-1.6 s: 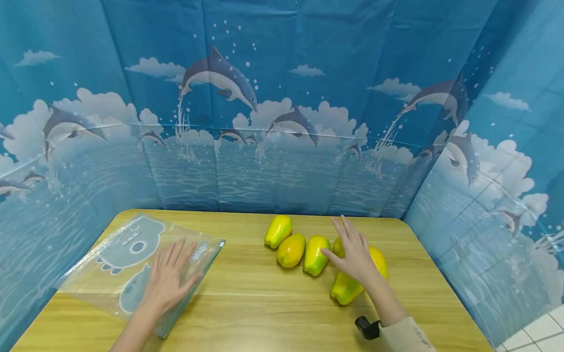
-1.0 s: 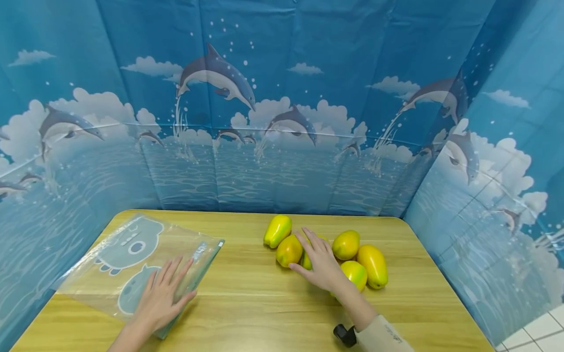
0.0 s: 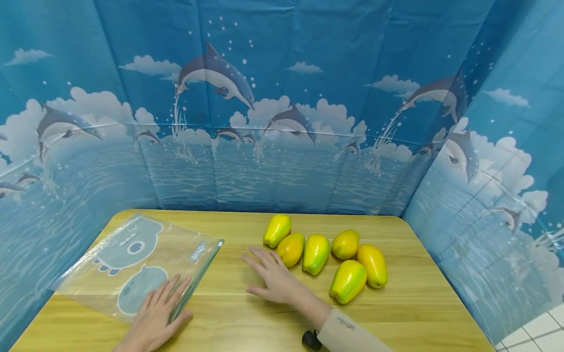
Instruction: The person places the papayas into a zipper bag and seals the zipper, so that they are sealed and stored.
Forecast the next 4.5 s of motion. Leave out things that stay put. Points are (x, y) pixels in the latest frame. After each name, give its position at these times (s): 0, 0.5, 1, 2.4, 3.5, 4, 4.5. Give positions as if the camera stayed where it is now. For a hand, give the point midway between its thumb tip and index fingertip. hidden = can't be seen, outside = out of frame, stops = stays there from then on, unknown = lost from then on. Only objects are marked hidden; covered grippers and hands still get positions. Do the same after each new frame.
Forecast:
left hand: (200, 294) (198, 300) (197, 300) (194, 300) (191, 307) (189, 303) (186, 298)

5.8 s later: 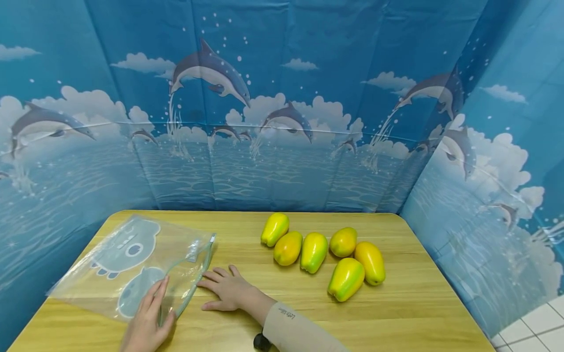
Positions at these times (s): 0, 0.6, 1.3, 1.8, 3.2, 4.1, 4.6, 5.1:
clear zipper bag with blue print: (138, 269) (140, 262) (148, 254) (154, 255) (160, 262) stops
yellow papaya: (370, 263) (370, 263) (370, 263) (370, 263) (369, 260) (370, 259) (374, 254) (354, 243)
left hand: (180, 294) (179, 291) (183, 285) (190, 285) (200, 292) stops
right hand: (207, 294) (208, 287) (258, 240) (310, 231) (382, 264) (383, 261) (386, 254) (366, 243)

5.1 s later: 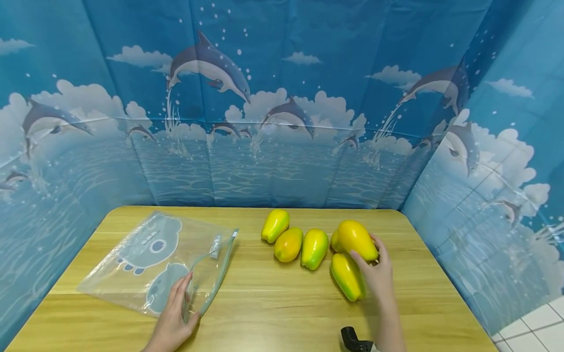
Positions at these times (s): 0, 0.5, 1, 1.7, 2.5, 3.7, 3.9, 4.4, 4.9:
yellow papaya: (357, 242) (317, 241) (283, 248) (238, 272) (213, 279) (200, 278) (198, 277) (193, 275) (189, 274)
right hand: (369, 242) (329, 243) (295, 249) (250, 271) (224, 276) (219, 275) (219, 275) stops

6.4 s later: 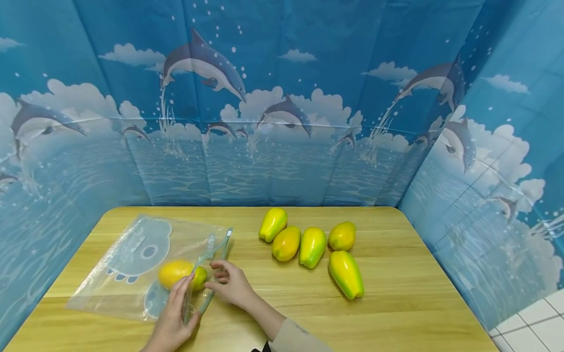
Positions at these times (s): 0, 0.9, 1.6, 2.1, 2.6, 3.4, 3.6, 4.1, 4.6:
yellow-green papaya: (346, 274) (346, 274) (346, 274) (346, 274) (347, 274) (347, 273) (348, 273) (349, 273) (349, 263)
right hand: (216, 274) (281, 252) (328, 258) (355, 264) (361, 274) (360, 275) (361, 275) (364, 275) (365, 266)

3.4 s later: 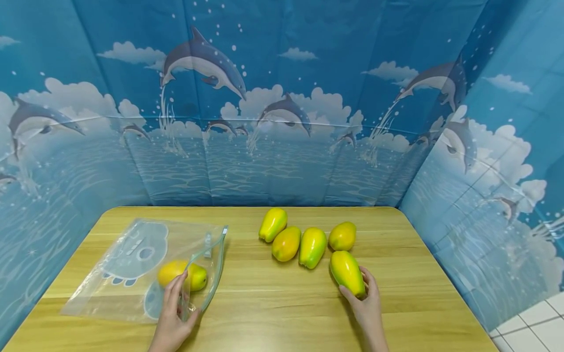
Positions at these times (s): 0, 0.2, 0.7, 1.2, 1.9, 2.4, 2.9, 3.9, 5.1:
yellow-green papaya: (347, 274) (348, 274) (349, 273) (349, 263) (313, 256) (281, 257) (257, 260) (229, 274) (216, 275)
right hand: (360, 276) (361, 276) (364, 275) (365, 267) (330, 259) (299, 261) (275, 262) (243, 272) (232, 270)

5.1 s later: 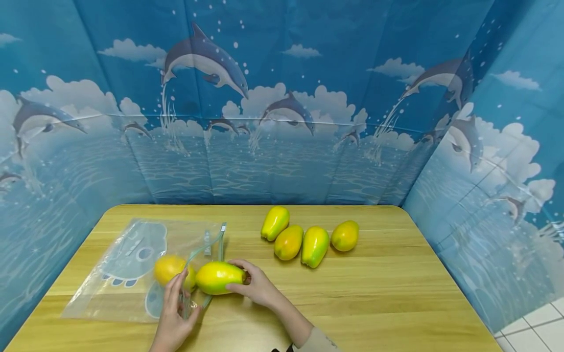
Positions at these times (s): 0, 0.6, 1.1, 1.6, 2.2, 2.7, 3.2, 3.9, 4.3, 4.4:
yellow-green papaya: (220, 278) (212, 280) (205, 280) (197, 280) (188, 280) (182, 278) stops
right hand: (236, 272) (225, 275) (220, 276) (218, 277) (212, 277) (208, 277) (206, 276) (261, 242) (310, 229) (320, 228)

